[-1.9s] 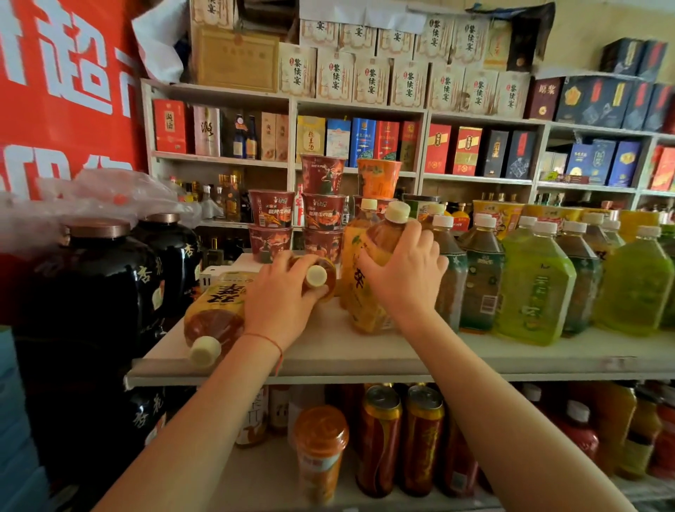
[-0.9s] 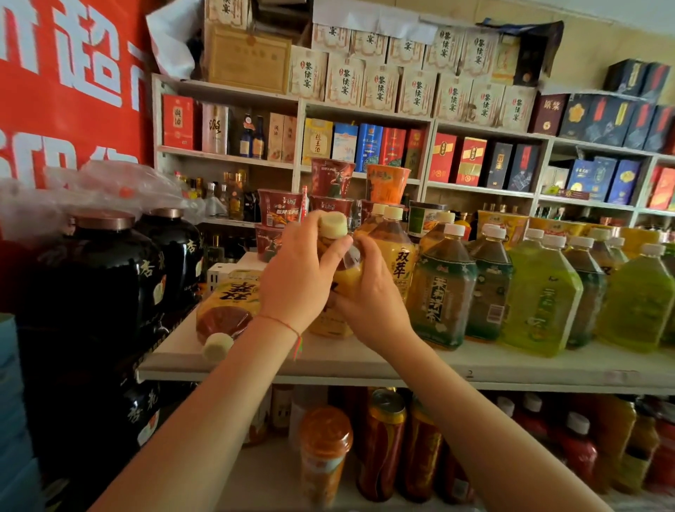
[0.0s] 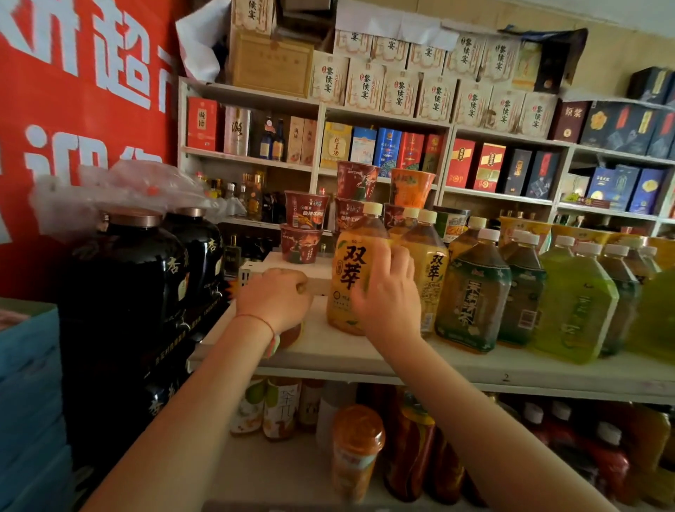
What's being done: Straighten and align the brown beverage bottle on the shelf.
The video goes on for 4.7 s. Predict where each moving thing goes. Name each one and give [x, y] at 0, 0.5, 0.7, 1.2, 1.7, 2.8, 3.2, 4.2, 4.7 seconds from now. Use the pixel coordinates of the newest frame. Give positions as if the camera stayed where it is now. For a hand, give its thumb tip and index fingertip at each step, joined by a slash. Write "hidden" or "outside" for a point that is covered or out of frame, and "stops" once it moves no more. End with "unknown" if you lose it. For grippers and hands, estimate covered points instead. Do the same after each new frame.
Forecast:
yellow-label tea bottle: [276, 317] [281, 308] [283, 308] [294, 273] [297, 260] [293, 254] [306, 220] stops
yellow-label tea bottle: [359, 271] [358, 265] [358, 265] [358, 265] [358, 265] [377, 262] [352, 265] [312, 268] [290, 257]
yellow-label tea bottle: [424, 274] [424, 274] [424, 274] [424, 274] [424, 274] [424, 274] [424, 274] [388, 273] [339, 264]
left hand: [305, 285]/[311, 285] [278, 284]/[274, 275] [271, 282]/[275, 275] [276, 233]/[284, 226] [281, 263]/[273, 215] [298, 279]/[276, 243] [332, 249]/[321, 245] [322, 275]/[283, 217] [294, 275]/[300, 227]
right hand: [360, 280]/[373, 245] [292, 335]/[302, 321] [294, 332]/[296, 325] [323, 284]/[311, 271] [321, 284]/[320, 251] [355, 298]/[398, 253] [332, 303]/[355, 278] [374, 266]/[404, 237] [330, 248]/[358, 236]

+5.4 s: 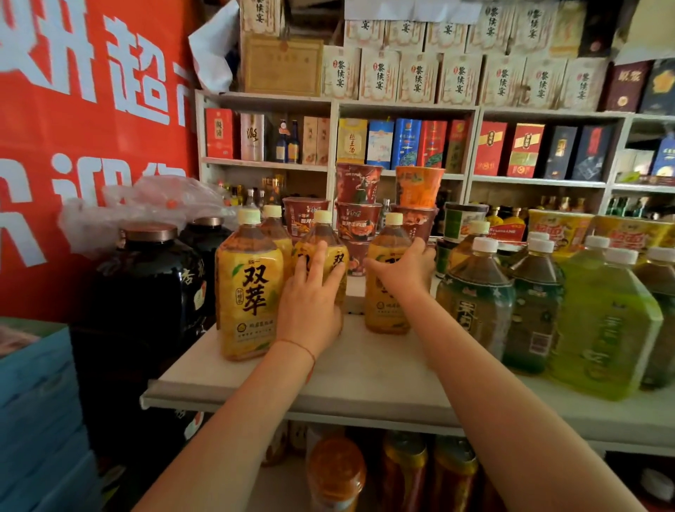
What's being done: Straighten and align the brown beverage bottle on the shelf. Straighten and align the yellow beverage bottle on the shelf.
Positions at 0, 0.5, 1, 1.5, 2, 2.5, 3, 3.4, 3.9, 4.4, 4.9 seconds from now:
yellow-label tea bottle: [322, 266] [320, 269] [345, 247] stops
yellow-label tea bottle: [388, 277] [385, 285] [341, 305] [307, 294] stops
yellow-label tea bottle: [466, 249] [466, 249] [466, 249] [466, 249] [466, 249] [464, 293] [449, 295] [427, 315] [379, 296] [373, 294] [373, 294]
dark green-label tea bottle: [477, 306] [477, 306] [477, 306] [477, 306] [479, 312] [409, 294] [402, 289] [414, 288] [432, 286] [414, 288] [462, 313]
left hand: [331, 295]/[341, 252] [335, 303]/[338, 251] [342, 303]/[334, 250] [345, 321]/[354, 267] [514, 332]/[459, 256] [423, 306]/[380, 248] [402, 310]/[371, 257] [392, 271]/[390, 256] [370, 312]/[373, 261] [382, 334]/[378, 261] [468, 341]/[438, 267]
right hand: [365, 257]/[414, 238] [364, 267]/[405, 251] [324, 274]/[348, 258] [385, 296]/[380, 275] [504, 287]/[503, 284] [469, 266]/[484, 239] [434, 276]/[488, 230] [416, 290]/[455, 233] [371, 264]/[391, 243] [396, 280]/[430, 255] [430, 307]/[463, 271]

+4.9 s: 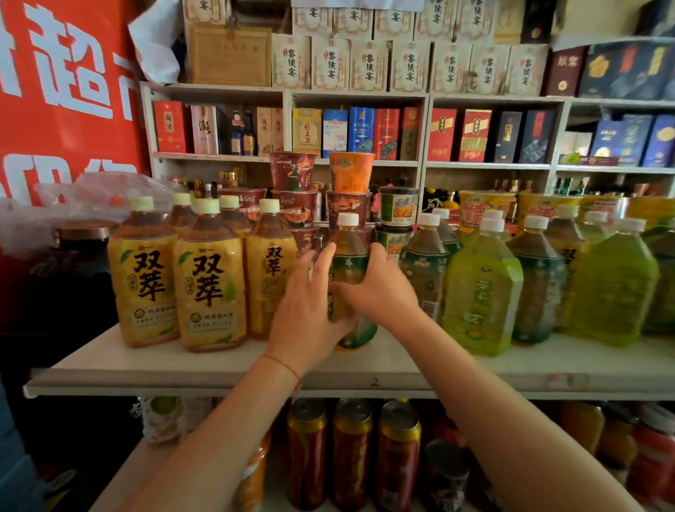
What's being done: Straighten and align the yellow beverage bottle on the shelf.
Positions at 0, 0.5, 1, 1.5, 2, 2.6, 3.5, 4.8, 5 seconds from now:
dark green-label tea bottle: [350, 285] [418, 296] [427, 296] [399, 294] [392, 291] [355, 280] stops
dark green-label tea bottle: [538, 283] [538, 283] [538, 283] [538, 283] [538, 283] [538, 283] [524, 284] [433, 275] [425, 274]
light green tea bottle: [482, 290] [478, 294] [476, 293] [477, 294] [445, 286] [406, 278] [603, 294] [666, 302] [666, 302]
light green tea bottle: hidden hidden hidden hidden [494, 242] [494, 242] [494, 242] [495, 269] [491, 266]
left hand: [359, 310]/[327, 243] [456, 326]/[383, 250] [455, 299]/[398, 242] [430, 298]/[379, 239] [420, 300]/[372, 231] [379, 284]/[331, 234] [534, 265]/[514, 246] [460, 286]/[454, 239] [450, 282]/[445, 236]
right hand: [328, 282]/[366, 247] [486, 240]/[482, 249] [467, 244]/[489, 247] [479, 237]/[481, 252] [439, 221]/[446, 241] [399, 221]/[408, 238] [604, 210]/[598, 240] [474, 256]/[479, 219] [473, 241]/[474, 224]

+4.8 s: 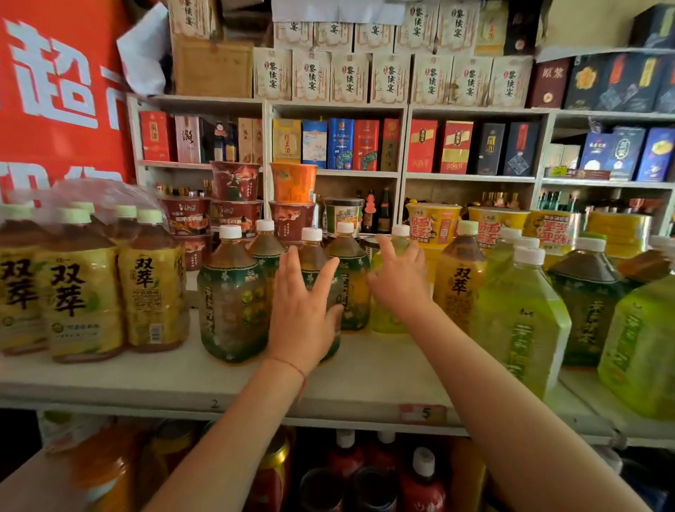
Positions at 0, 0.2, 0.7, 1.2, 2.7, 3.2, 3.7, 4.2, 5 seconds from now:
yellow-label tea bottle: [462, 277] [462, 277] [462, 277] [462, 277] [459, 323] [384, 315] [118, 286] [101, 303] [97, 307]
light green tea bottle: [392, 285] [394, 282] [394, 295] [407, 319] [394, 308] [448, 298] stops
left hand: [339, 302]/[332, 253] [329, 298]/[324, 250] [325, 302]/[321, 256] [450, 307]/[396, 252] [395, 256]/[406, 263] [410, 283]/[384, 259] [155, 320]/[89, 263] [68, 301]/[65, 262] [213, 335]/[192, 282]
right hand: [373, 271]/[382, 233] [375, 256]/[383, 237] [396, 253]/[394, 253] [421, 220]/[414, 221] [445, 233]/[448, 242] [383, 209]/[384, 229] [72, 201]/[92, 227] [50, 262]/[113, 224] [197, 302]/[253, 285]

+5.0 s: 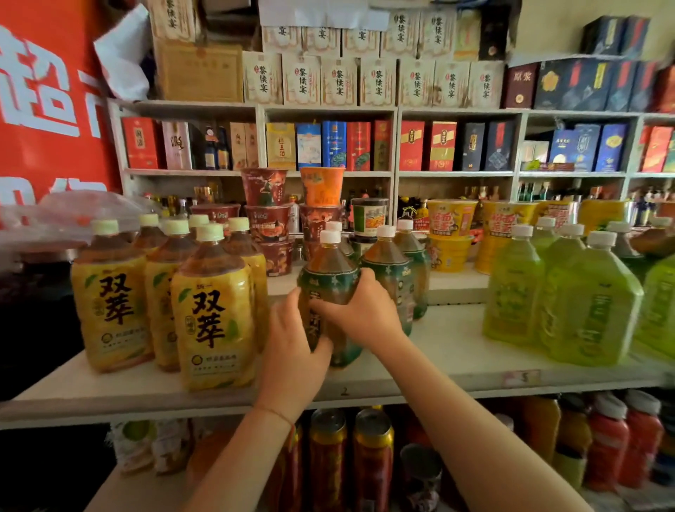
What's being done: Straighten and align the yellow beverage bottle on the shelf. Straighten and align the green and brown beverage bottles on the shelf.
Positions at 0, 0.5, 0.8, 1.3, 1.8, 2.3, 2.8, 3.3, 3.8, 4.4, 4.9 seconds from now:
dark green-label tea bottle: [330, 301] [364, 291] [362, 298] stops
dark green-label tea bottle: [628, 253] [628, 253] [628, 253] [628, 253] [628, 253] [628, 253] [628, 253] [631, 284] outside outside [461, 301]
light green tea bottle: [593, 303] [593, 303] [593, 303] [588, 303] [575, 302] stops
light green tea bottle: [660, 306] [660, 306] [660, 306] [660, 306] [660, 306] [657, 298] [602, 306] [599, 303] [607, 302] [615, 301] [615, 301]
left hand: [329, 329]/[301, 282] [391, 321]/[369, 261] [504, 311]/[496, 276] [547, 308]/[519, 270] [596, 301]/[567, 273] outside outside/[656, 246] [661, 290]/[644, 263] [669, 287]/[647, 265] outside/[644, 245] [481, 301]/[432, 255]
right hand: [307, 301]/[348, 282] [429, 269]/[428, 267] [560, 261]/[569, 235] [595, 256]/[601, 252] [610, 263]/[590, 266] outside [662, 274]/[642, 256] [622, 238]/[621, 251] outside [657, 223]/[643, 249] [459, 273]/[445, 250]

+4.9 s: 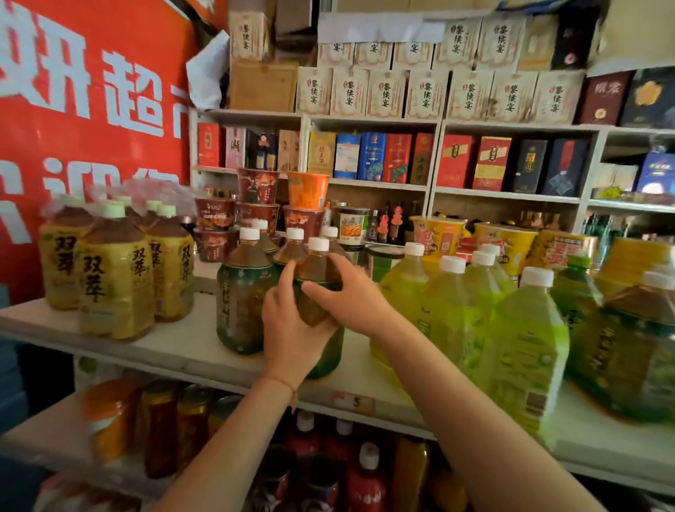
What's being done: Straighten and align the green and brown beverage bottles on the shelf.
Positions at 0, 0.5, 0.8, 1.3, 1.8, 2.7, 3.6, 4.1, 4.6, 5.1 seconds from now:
dark green-label tea bottle: [319, 309] [303, 304] [303, 304] [303, 304] [303, 304] [303, 304] [303, 304] [284, 309] [332, 303] [325, 295]
dark green-label tea bottle: [636, 348] [636, 348] [636, 348] [633, 344] outside [341, 320] [185, 283] [198, 284] [259, 298] [257, 298]
left hand: [340, 314]/[292, 259] [352, 307]/[350, 271] [543, 345]/[532, 283] [633, 376]/[612, 325] outside/[652, 323] [339, 298]/[347, 283] [190, 280]/[173, 256] [198, 280]/[195, 263] [272, 293]/[243, 265] [260, 297]/[226, 271]
right hand: [301, 278]/[317, 257] [370, 264]/[369, 260] [545, 264]/[553, 239] [603, 321]/[670, 288] [674, 341]/outside [344, 284]/[364, 246] [241, 298]/[242, 245] [277, 262]/[275, 233] [306, 281]/[349, 260] [313, 297]/[349, 259]

